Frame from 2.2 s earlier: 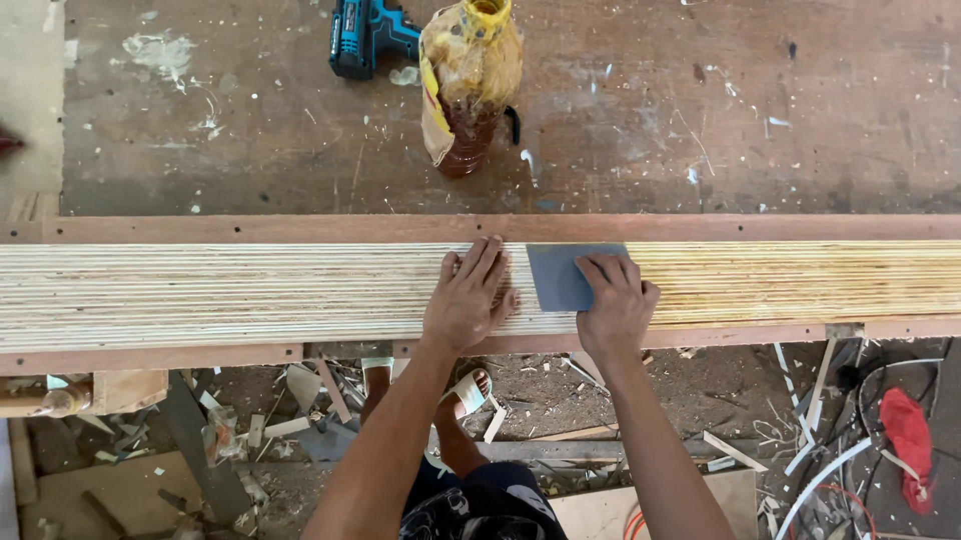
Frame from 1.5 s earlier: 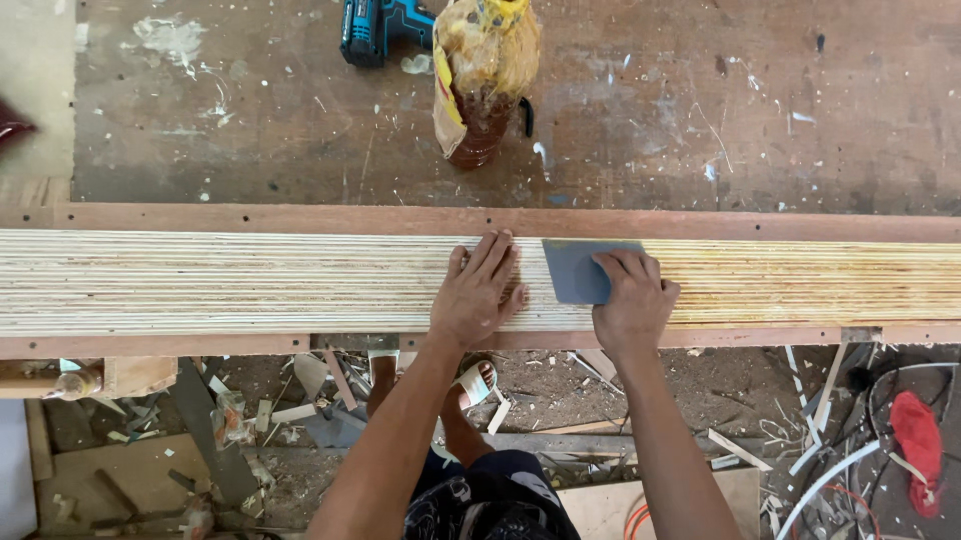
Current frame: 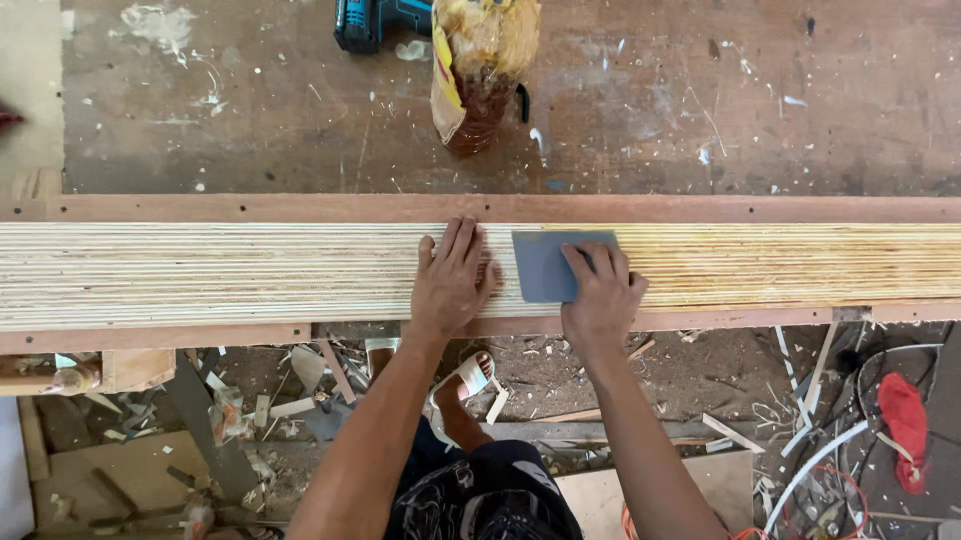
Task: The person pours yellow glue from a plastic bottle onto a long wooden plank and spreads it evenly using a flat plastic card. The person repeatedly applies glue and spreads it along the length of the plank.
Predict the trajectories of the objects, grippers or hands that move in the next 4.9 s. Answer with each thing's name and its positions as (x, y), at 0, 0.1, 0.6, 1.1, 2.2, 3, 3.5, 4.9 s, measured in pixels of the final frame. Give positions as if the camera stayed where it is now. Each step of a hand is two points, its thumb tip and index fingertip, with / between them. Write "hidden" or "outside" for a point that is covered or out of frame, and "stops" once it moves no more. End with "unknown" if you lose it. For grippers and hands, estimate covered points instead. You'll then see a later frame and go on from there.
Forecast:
plastic glue bottle: (480, 67) (480, 67) (480, 67) (480, 67) (480, 67) (389, 64) (324, 110) (174, 37)
gray plastic spreader card: (566, 266) (559, 262) (559, 257) (592, 328) (705, 477) (618, 411) (612, 273) (676, 331)
left hand: (495, 268)/(481, 233) (494, 267)/(481, 233) (486, 269)/(481, 234) (480, 264)/(482, 234) (270, 314)/(342, 263) (444, 115)/(362, 38) (390, 141)/(295, 107) (262, 81)/(113, 49)
right hand: (584, 303)/(561, 260) (580, 296)/(556, 254) (587, 284)/(566, 250) (622, 352)/(595, 319) (688, 497)/(701, 465) (612, 424)/(626, 390) (638, 306)/(614, 273) (672, 361)/(668, 337)

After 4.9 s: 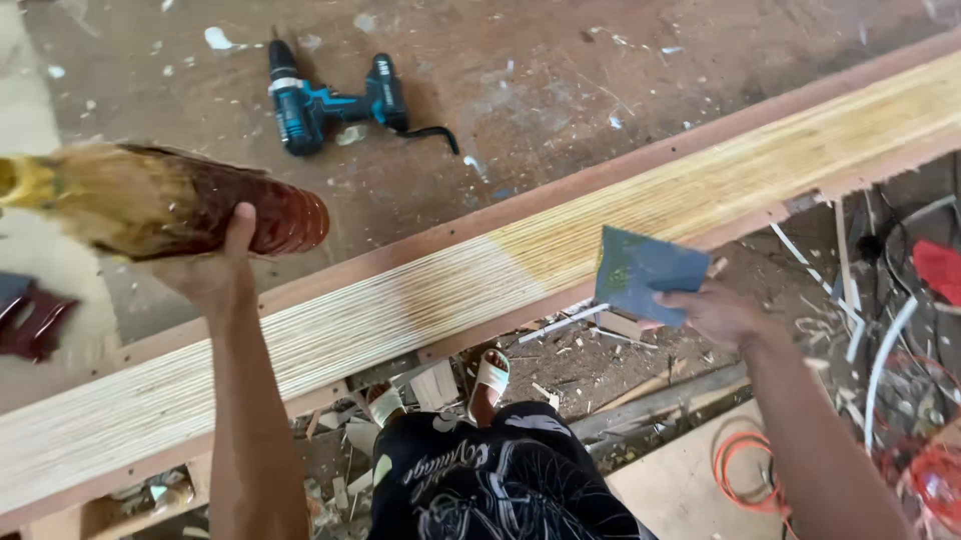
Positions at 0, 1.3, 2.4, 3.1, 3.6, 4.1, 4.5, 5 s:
plastic glue bottle: (168, 202) (267, 399) (305, 341) (321, 374) (369, 329) (328, 306) (215, 220) (132, 176)
gray plastic spreader card: (649, 276) (581, 326) (537, 356) (555, 326) (656, 219) (514, 282) (586, 208) (517, 284)
left hand: (242, 209)/(129, 228) (318, 424)/(217, 361) (352, 395)/(383, 243) (358, 420)/(381, 273) (409, 364)/(343, 259) (356, 348)/(297, 233) (270, 259)/(168, 172) (195, 190)/(77, 210)
right hand: (653, 302)/(647, 284) (606, 343)/(568, 315) (551, 376)/(534, 355) (568, 351)/(554, 313) (643, 270)/(673, 276) (499, 309)/(516, 299) (581, 245)/(608, 171) (554, 310)/(507, 262)

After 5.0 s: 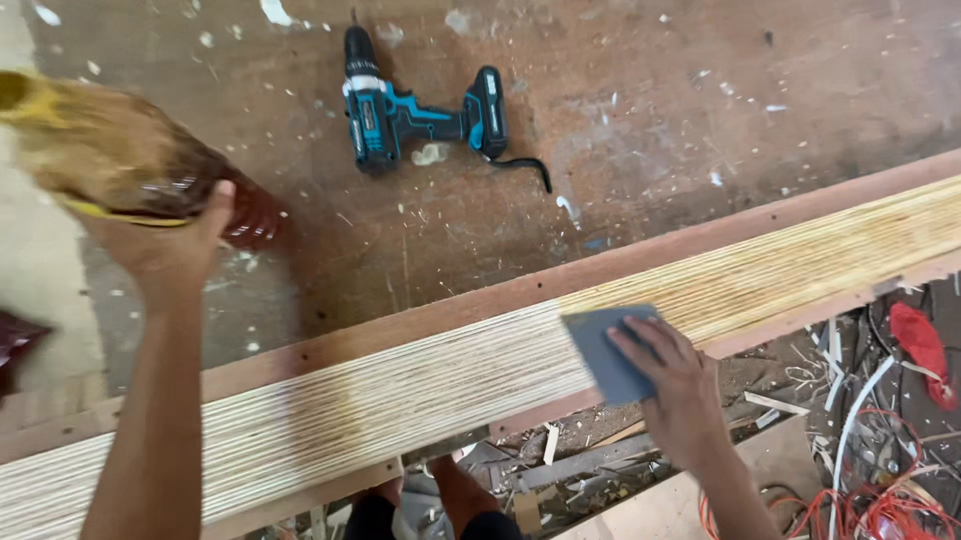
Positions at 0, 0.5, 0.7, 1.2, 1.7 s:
plastic glue bottle: (143, 162) (200, 193) stops
gray plastic spreader card: (619, 353) (606, 340) (609, 333) (605, 336) (612, 323)
left hand: (219, 185)/(65, 200) (487, 326)/(488, 296) (507, 332)/(500, 309) stops
right hand: (657, 385)/(614, 327) (636, 379)/(593, 323) (633, 374)/(597, 315) (635, 361)/(595, 317) (646, 349)/(603, 305)

